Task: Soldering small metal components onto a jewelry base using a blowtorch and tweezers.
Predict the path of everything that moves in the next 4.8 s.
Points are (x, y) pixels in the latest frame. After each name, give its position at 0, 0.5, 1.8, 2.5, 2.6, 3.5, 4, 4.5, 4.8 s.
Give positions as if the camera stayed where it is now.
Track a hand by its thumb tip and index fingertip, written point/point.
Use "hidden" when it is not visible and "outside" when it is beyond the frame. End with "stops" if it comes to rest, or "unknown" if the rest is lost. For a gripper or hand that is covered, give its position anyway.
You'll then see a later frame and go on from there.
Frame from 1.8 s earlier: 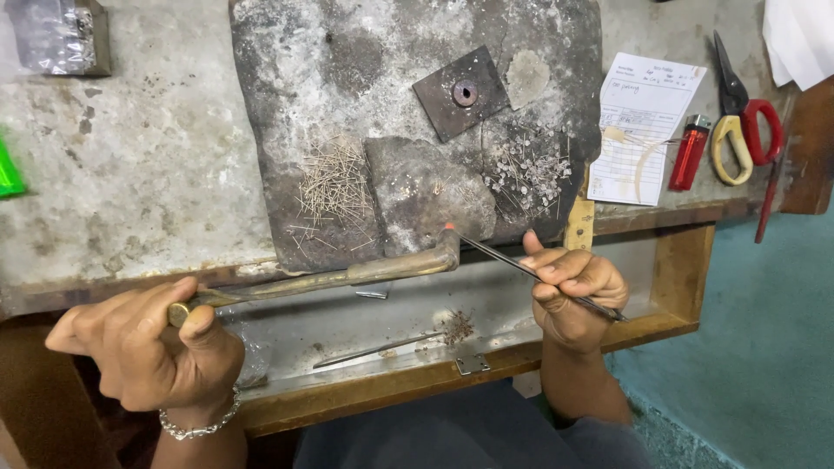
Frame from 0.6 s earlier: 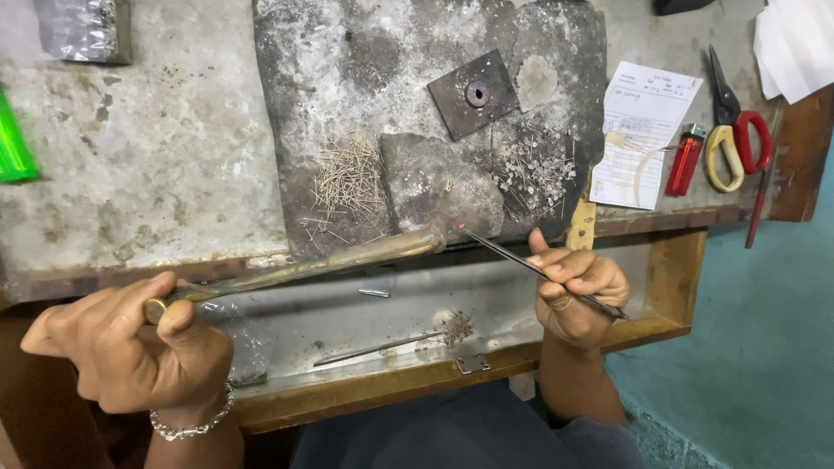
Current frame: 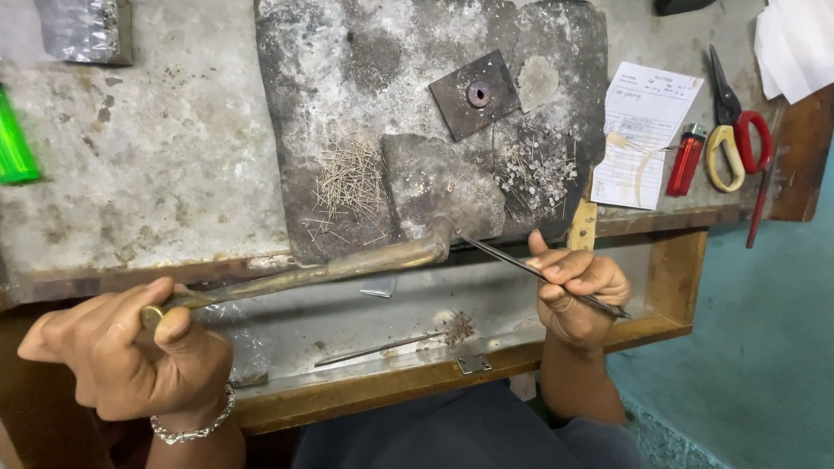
brass blowtorch: (306, 276) (305, 274) (287, 276) (292, 269) (292, 270) (293, 265) (292, 268) (316, 266) (322, 260)
long steel tweezers: (543, 275) (545, 277) (576, 265) (579, 252) (578, 251) (570, 252) (573, 254) (554, 272) (554, 276)
left hand: (173, 317)/(163, 286) (175, 318)/(163, 287) (149, 320)/(141, 286) (165, 305)/(154, 278) (167, 306)/(155, 278) (165, 301)/(155, 276) (164, 303)/(153, 277) (191, 293)/(188, 268) (203, 288)/(196, 263)
right hand: (546, 295)/(570, 288) (546, 297)/(569, 290) (583, 276)/(611, 280) (584, 255)/(607, 263) (582, 255)/(605, 262) (562, 257)/(595, 265) (563, 256)/(597, 266) (555, 277)/(587, 283) (546, 281)/(582, 289)

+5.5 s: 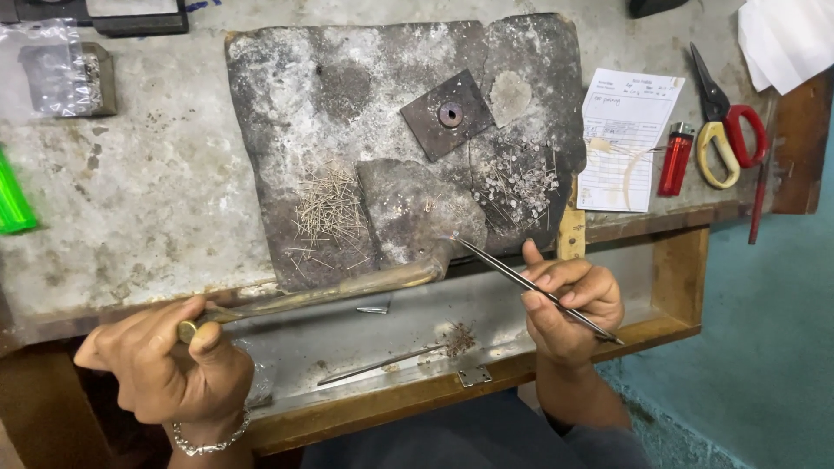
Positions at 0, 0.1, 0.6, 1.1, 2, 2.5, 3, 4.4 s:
brass blowtorch: (318, 296) (314, 297) (329, 294) (326, 293) (311, 291) (311, 297) (301, 293) (289, 288)
long steel tweezers: (538, 290) (538, 292) (542, 296) (539, 286) (538, 288) (538, 286) (551, 277) (574, 151)
left hand: (205, 329)/(201, 305) (201, 332)/(196, 307) (215, 324)/(213, 304) (213, 327)/(210, 301) (199, 330)/(189, 305) (197, 332)/(191, 309) (183, 333)/(179, 306) (155, 336)/(161, 309)
right hand: (531, 298)/(566, 305) (535, 299)/(567, 305) (535, 301)/(568, 306) (534, 293)/(568, 298) (532, 297)/(567, 302) (531, 294)/(566, 300) (552, 286)/(581, 286) (525, 168)/(574, 153)

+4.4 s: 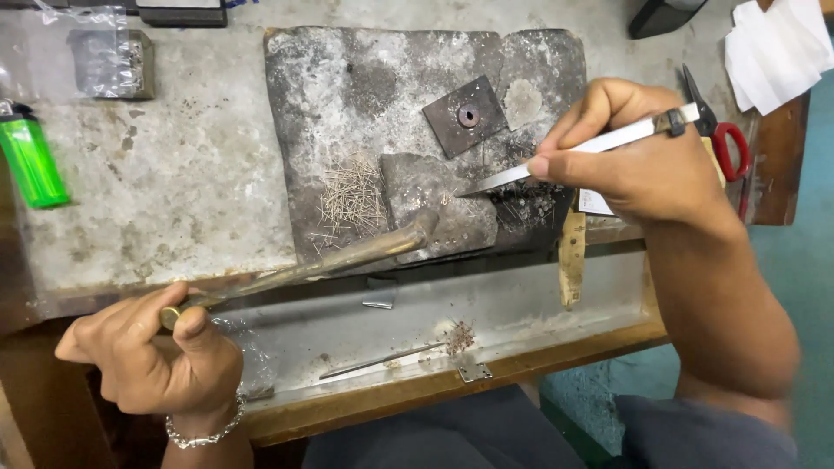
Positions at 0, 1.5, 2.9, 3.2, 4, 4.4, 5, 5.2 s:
brass blowtorch: (306, 272) (338, 283) (342, 289) (332, 285) (343, 289) stops
long steel tweezers: (580, 151) (545, 276) (543, 283) stops
left hand: (181, 308)/(182, 287) (234, 313)/(223, 288) (237, 310)/(229, 292) (227, 310)/(219, 294) (241, 306)/(230, 291) stops
right hand: (535, 166)/(580, 153) (546, 291)/(569, 291) (549, 301)/(573, 299) stops

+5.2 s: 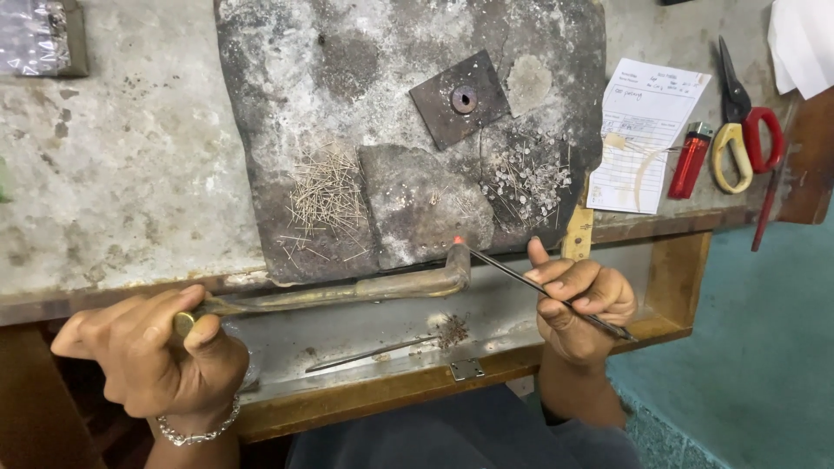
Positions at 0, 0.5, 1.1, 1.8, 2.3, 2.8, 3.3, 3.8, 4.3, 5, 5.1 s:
brass blowtorch: (326, 294) (325, 294) (284, 297) (285, 293) (306, 288) (329, 281) (328, 287) (317, 281) (282, 284) (274, 270) (271, 270)
long steel tweezers: (549, 292) (550, 294) (548, 293) (543, 295) (547, 290) (542, 291) (546, 298) (554, 292) (591, 239) (582, 177) (586, 160)
left hand: (203, 323)/(197, 299) (204, 323)/(198, 295) (151, 338)/(148, 303) (152, 335)/(155, 303) (181, 324)/(180, 297) (207, 317)/(203, 290) (205, 320)/(202, 291) (192, 326)/(186, 296) (138, 336)/(133, 301) (120, 336)/(125, 302) (123, 341)/(122, 302)
right hand: (550, 311)/(578, 309) (551, 309)/(579, 311) (549, 310)/(578, 311) (541, 315)/(574, 312) (543, 306)/(571, 305) (529, 305)/(560, 304) (534, 310)/(566, 314) (556, 303)/(583, 302) (573, 235)/(604, 238) (560, 160)/(601, 173) (557, 147)/(599, 157)

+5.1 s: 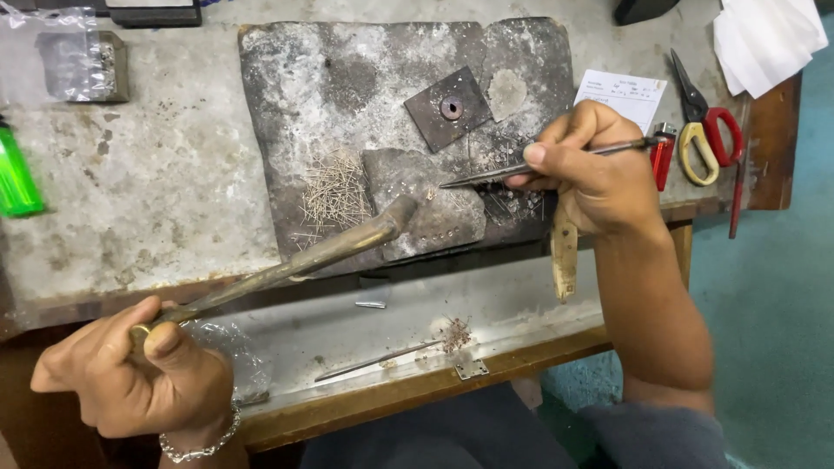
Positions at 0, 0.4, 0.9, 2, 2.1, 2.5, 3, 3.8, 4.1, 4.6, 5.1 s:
brass blowtorch: (281, 272) (277, 263) (272, 258) (336, 289) (335, 288) (334, 287) (335, 285) (329, 285) (335, 284) stops
long steel tweezers: (554, 162) (549, 151) (554, 172) (545, 273) (545, 273) (543, 275) stops
left hand: (154, 332)/(149, 305) (154, 326)/(149, 301) (148, 320)/(147, 299) (227, 320)/(218, 301) (225, 320)/(217, 299) (223, 318)/(218, 298) (226, 316)/(221, 296) (220, 315)/(214, 296) (229, 313)/(220, 293) stops
right hand: (529, 152)/(564, 158) (523, 142)/(563, 144) (532, 173)/(567, 168) (545, 287)/(569, 282) (547, 288)/(571, 282) (547, 291)/(570, 285) stops

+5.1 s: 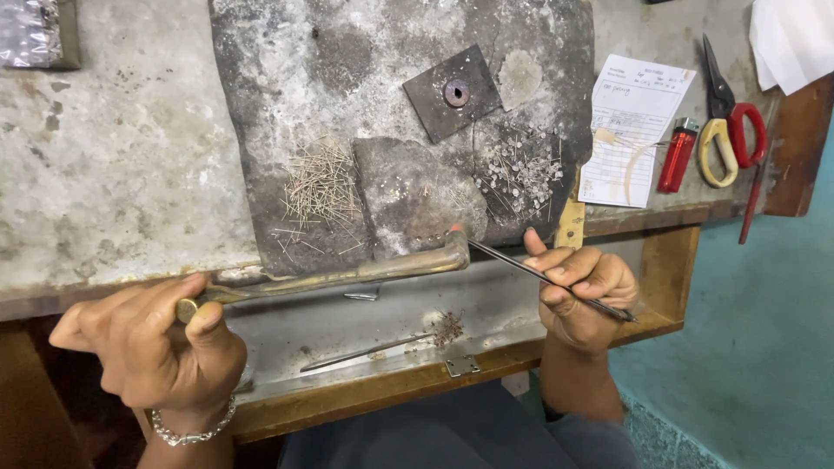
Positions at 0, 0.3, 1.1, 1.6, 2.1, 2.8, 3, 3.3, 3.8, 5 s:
brass blowtorch: (327, 279) (327, 279) (327, 283) (306, 285) (275, 283) (270, 283) (276, 283) (279, 281) (282, 280) (341, 275)
left hand: (208, 310)/(199, 286) (206, 313)/(200, 286) (206, 315)/(198, 288) (177, 324)/(172, 291) (136, 333)/(130, 297) (130, 336)/(127, 300) (140, 336)/(138, 299) (146, 327)/(149, 296) (149, 326)/(149, 292) (223, 309)/(211, 286)
right hand: (552, 298)/(577, 294) (551, 299)/(577, 292) (552, 300)/(576, 294) (552, 300)/(577, 294) (552, 299)/(577, 293) (550, 302)/(579, 295) (562, 293)/(595, 291) (550, 279)/(588, 288) (538, 275)/(570, 282) (550, 287)/(590, 287)

